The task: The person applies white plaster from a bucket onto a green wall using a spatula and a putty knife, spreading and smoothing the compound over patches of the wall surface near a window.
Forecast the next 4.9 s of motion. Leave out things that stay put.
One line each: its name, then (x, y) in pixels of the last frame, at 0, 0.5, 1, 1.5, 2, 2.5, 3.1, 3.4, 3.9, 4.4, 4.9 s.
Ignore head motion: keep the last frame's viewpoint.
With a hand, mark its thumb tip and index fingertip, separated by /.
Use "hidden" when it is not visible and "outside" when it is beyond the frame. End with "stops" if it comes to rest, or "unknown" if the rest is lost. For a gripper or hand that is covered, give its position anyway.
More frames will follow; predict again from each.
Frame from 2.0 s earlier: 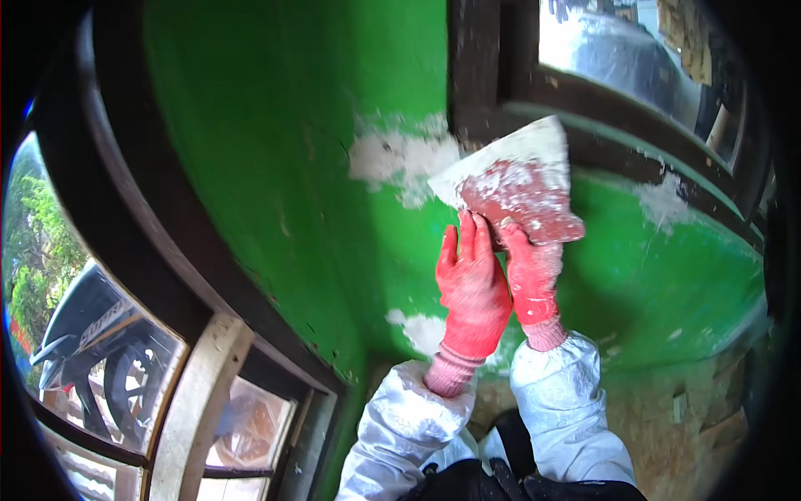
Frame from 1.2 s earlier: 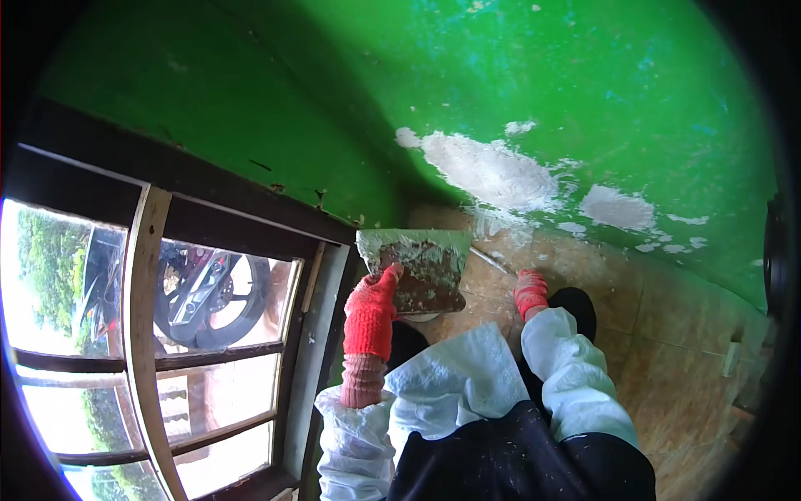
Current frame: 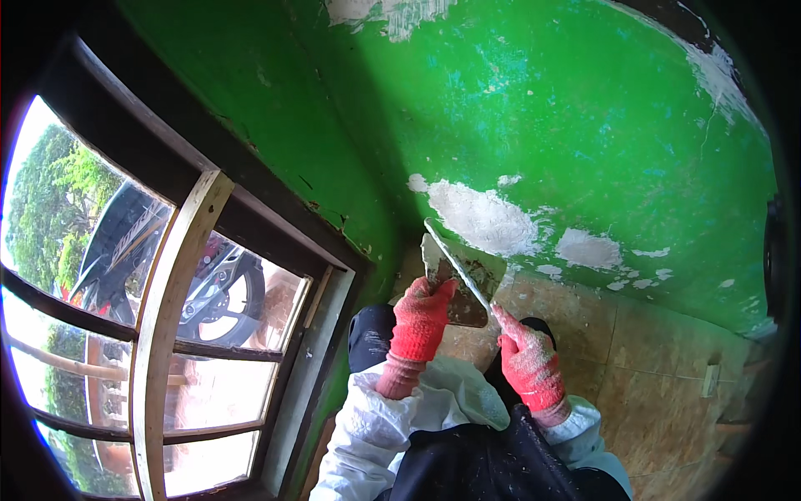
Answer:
wide red plaster scraper: (463, 281) (442, 277) (458, 303) (466, 301) (456, 302) (498, 252) (520, 268) (520, 295) (513, 303) (496, 287) (506, 254)
thin plaster-coated stick: (461, 271) (494, 268) (474, 275) (478, 276) (478, 276) hidden hidden hidden hidden hidden hidden
small white plaster bucket: (416, 331) (416, 331) (416, 331) (416, 331) (416, 325) (433, 282) (469, 294) (455, 298) (444, 300) (441, 298) (447, 304)
left hand: (450, 280)/(440, 285) (428, 278)/(420, 289) (448, 305)/(448, 317) (380, 342)/(397, 357) (393, 332)/(406, 351) (388, 276)/(407, 305) (418, 271)/(430, 293) (406, 284)/(416, 305) (394, 288)/(411, 317) (393, 291)/(415, 319) (398, 295)/(412, 310)
right hand: (508, 336)/(500, 311) (508, 306)/(508, 288) (487, 324)/(503, 298) (477, 305)/(478, 304) (470, 306)/(472, 297) (520, 262)/(519, 248) (546, 282)/(550, 263) (540, 299)/(544, 276) (526, 311)/(533, 301) (506, 297)/(515, 281) (525, 286)/(533, 264)

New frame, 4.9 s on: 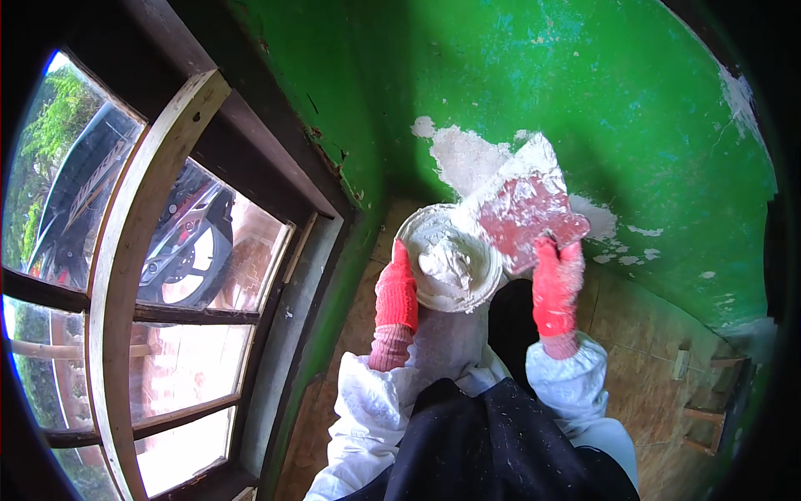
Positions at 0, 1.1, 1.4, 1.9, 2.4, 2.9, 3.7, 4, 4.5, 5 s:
wide red plaster scraper: (523, 207) (517, 266) (523, 274) (516, 262) (497, 270) (507, 275) (508, 285) (528, 229) outside outside
small white plaster bucket: (448, 258) (442, 251) (446, 249) (447, 254) (450, 252) (456, 253) (459, 266) (483, 205) hidden outside
left hand: (399, 244)/(407, 263) (406, 257)/(399, 262) (397, 247)/(414, 267) (413, 258)/(407, 253) (414, 260)/(404, 250) (427, 272)/(410, 254) (425, 289)/(412, 255) (427, 239)/(409, 198) (407, 111)/(401, 115) (404, 138)/(417, 158)
right hand: (541, 241)/(550, 220) (539, 272)/(543, 260) (544, 279)/(558, 262) (539, 258)/(539, 238) (521, 272)/(521, 263) (526, 276)/(529, 266) (540, 319)/(536, 280) (578, 253)/(571, 221) (580, 17)/(573, 7) outside

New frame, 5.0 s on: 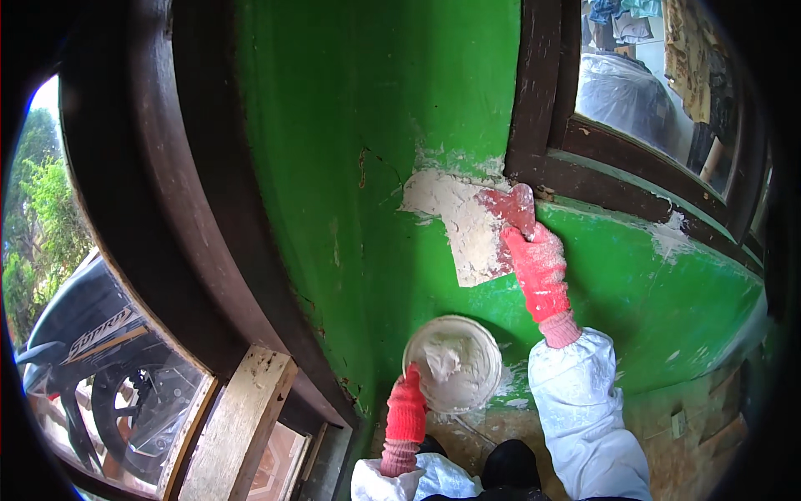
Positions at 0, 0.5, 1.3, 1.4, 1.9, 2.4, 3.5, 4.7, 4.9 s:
wide red plaster scraper: (486, 233) (507, 234) (527, 199) (513, 195) (540, 202) (510, 193) (514, 240) (496, 230) (509, 228)
small white plaster bucket: (453, 364) (468, 421) (462, 431) stops
left hand: (411, 369)/(417, 378) (449, 421)/(441, 423) (457, 403)/(449, 405) (456, 367)/(445, 360) (460, 212)/(441, 188) (468, 227)/(446, 207) (485, 267)/(472, 221) (464, 258)/(451, 207) (481, 261)/(470, 204)
right hand: (508, 230)/(509, 223) (527, 222)/(535, 222) (545, 188)/(551, 178) (529, 184)/(539, 176) (560, 180)/(572, 171) (527, 182)/(547, 176) (531, 255)/(531, 243) (498, 257)/(499, 236) (517, 251)/(519, 232)

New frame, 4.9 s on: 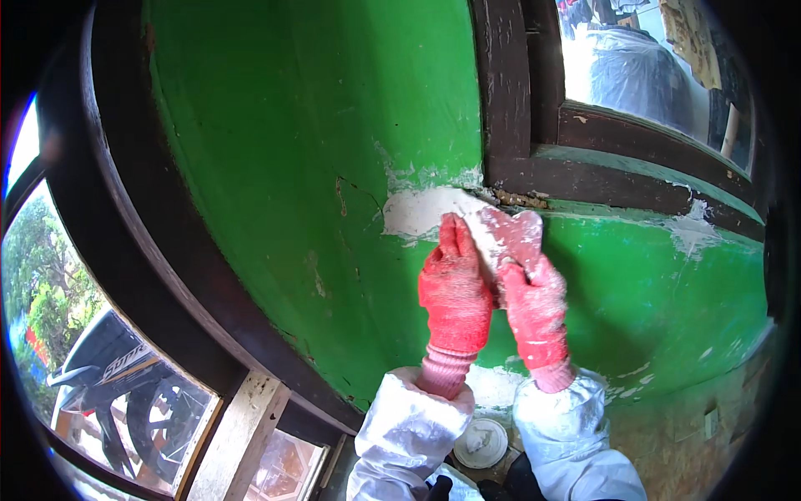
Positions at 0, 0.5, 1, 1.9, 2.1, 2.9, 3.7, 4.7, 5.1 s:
wide red plaster scraper: (501, 242) (519, 244) (483, 255) (475, 242) (479, 257) (481, 257) (453, 243) (520, 257) (451, 269)
left hand: (475, 278)/(455, 221) (488, 278)/(472, 226) (458, 281)/(439, 235) (460, 280)/(428, 236) (451, 289)/(432, 242) (448, 287)/(433, 243) (441, 279)/(413, 232) (490, 283)/(480, 232) (452, 289)/(432, 250)
right hand: (510, 266)/(511, 245) (534, 269)/(533, 252) (488, 295)/(491, 273) (481, 271)/(484, 253) (484, 286)/(487, 264) (486, 286)/(487, 265) (464, 281)/(465, 258) (523, 288)/(524, 269) (496, 316)/(481, 274)

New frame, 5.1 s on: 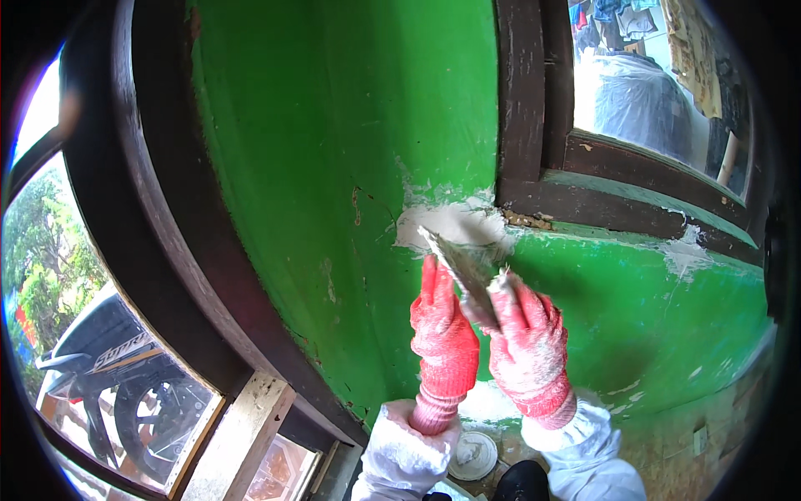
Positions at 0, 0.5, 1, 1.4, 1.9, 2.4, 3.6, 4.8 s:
wide red plaster scraper: (466, 281) (494, 254) (473, 287) (510, 383) (491, 460) (472, 457) (485, 443) (477, 457)
left hand: (463, 300)/(448, 262) (433, 307)/(443, 261) (414, 324)/(402, 299) (431, 444)/(428, 437) (448, 486)/(446, 488) (457, 475)/(457, 477) stops
right hand: (506, 326)/(496, 286) (475, 303)/(462, 272) (489, 326)/(465, 294) (532, 403)/(528, 393) (508, 465)/(510, 462) (484, 462)/(484, 458) (488, 451)/(493, 443) (488, 463)/(492, 457)

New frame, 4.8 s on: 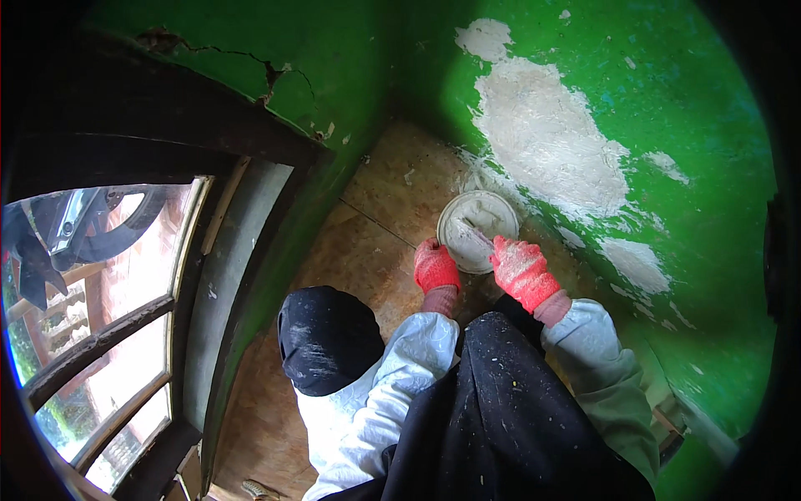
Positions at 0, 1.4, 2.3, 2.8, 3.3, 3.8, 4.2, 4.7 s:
wide red plaster scraper: (479, 238) (488, 251) hidden hidden hidden hidden hidden hidden
small white plaster bucket: (477, 232) (506, 358) stops
left hand: (444, 245)/(442, 241) (461, 307)/(459, 276) unknown
right hand: (491, 257)/(500, 249) (509, 264)/(501, 248) unknown

